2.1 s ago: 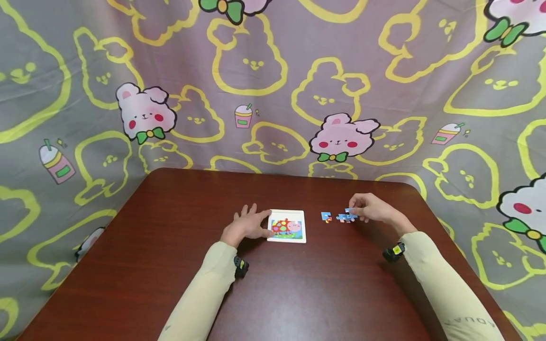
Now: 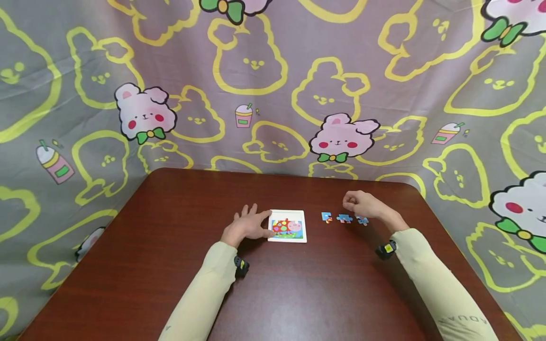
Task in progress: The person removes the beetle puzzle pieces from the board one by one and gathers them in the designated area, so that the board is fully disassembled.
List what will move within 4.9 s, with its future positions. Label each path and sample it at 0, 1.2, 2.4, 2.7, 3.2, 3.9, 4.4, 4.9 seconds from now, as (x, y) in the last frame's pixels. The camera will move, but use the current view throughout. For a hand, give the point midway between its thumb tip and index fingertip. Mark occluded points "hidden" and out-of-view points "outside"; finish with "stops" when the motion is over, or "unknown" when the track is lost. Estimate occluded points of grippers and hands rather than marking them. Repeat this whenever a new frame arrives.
right hand: (345, 207) (292, 212) (280, 222) stops

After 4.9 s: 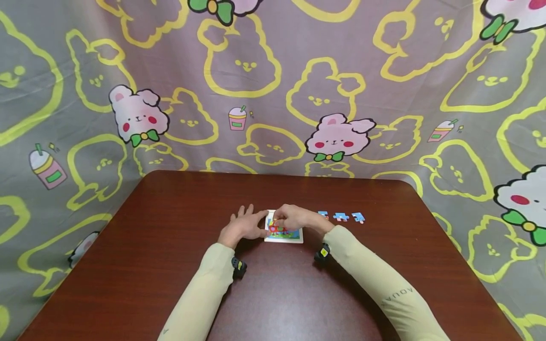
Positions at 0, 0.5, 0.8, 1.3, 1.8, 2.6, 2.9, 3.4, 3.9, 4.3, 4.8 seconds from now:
red spotted puzzle piece with blue edge: (273, 223) (275, 220) (285, 216) (306, 219) (324, 228) (326, 228) stops
right hand: (277, 226) (279, 224) (288, 219) (309, 221) (325, 227) (328, 227) (328, 228) (319, 220) (306, 213) (299, 213) (291, 219)

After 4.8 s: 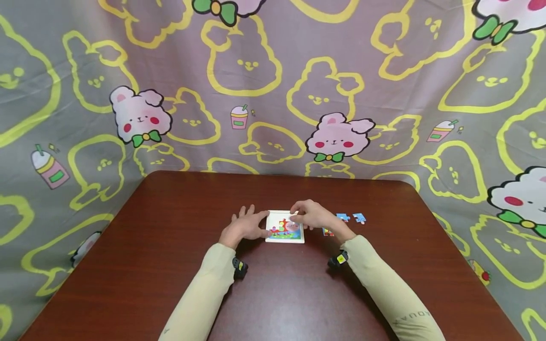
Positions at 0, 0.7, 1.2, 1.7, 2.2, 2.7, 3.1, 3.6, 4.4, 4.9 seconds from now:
red and yellow center puzzle piece: (284, 225) (284, 225) (284, 225) (284, 225) (284, 224) (284, 222) (287, 219) (303, 218) (329, 224) (343, 229)
right hand: (290, 217) (285, 225) (287, 229) (286, 229) (287, 226) (286, 222) (289, 219) (305, 216) (333, 221) (345, 226)

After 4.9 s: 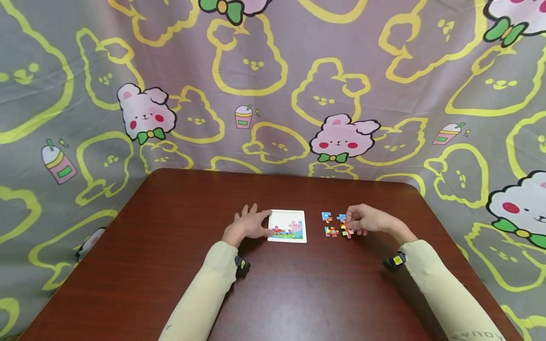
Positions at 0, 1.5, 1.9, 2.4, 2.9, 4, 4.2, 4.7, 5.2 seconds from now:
right hand: (349, 227) (332, 225) (318, 222) (306, 224) (299, 230) (297, 229) (296, 232) (298, 232) (305, 226)

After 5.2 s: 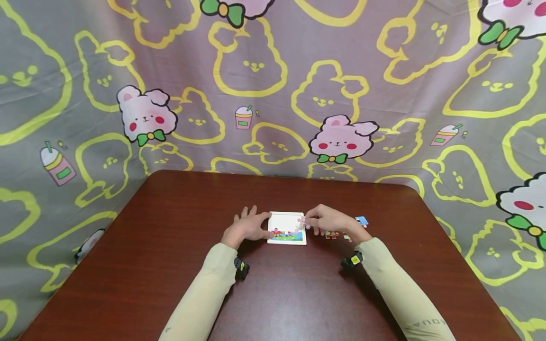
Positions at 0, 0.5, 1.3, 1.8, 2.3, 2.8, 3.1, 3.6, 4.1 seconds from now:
pink face puzzle piece: (303, 223) (315, 220) (336, 220) (348, 227) (358, 229) (363, 232) stops
right hand: (305, 226) (314, 222) (334, 220) (349, 225) (358, 228) (364, 231) (364, 230) (365, 231) (349, 225)

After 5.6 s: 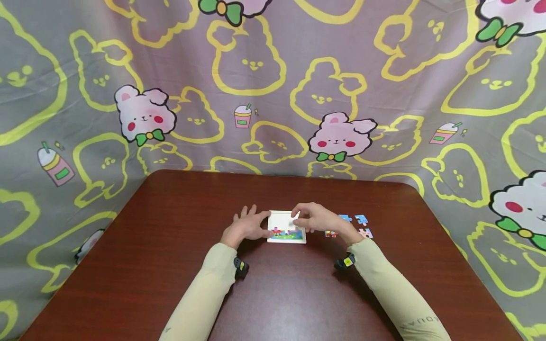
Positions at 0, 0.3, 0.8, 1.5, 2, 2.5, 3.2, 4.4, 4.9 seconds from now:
green and red corner puzzle piece: (276, 233) (276, 233) (276, 233) (277, 231) (277, 232) (277, 232) (279, 230) (310, 228) (323, 239)
right hand: (292, 222) (284, 226) (281, 231) (281, 234) (281, 234) (281, 234) (282, 230) (311, 223) (323, 235)

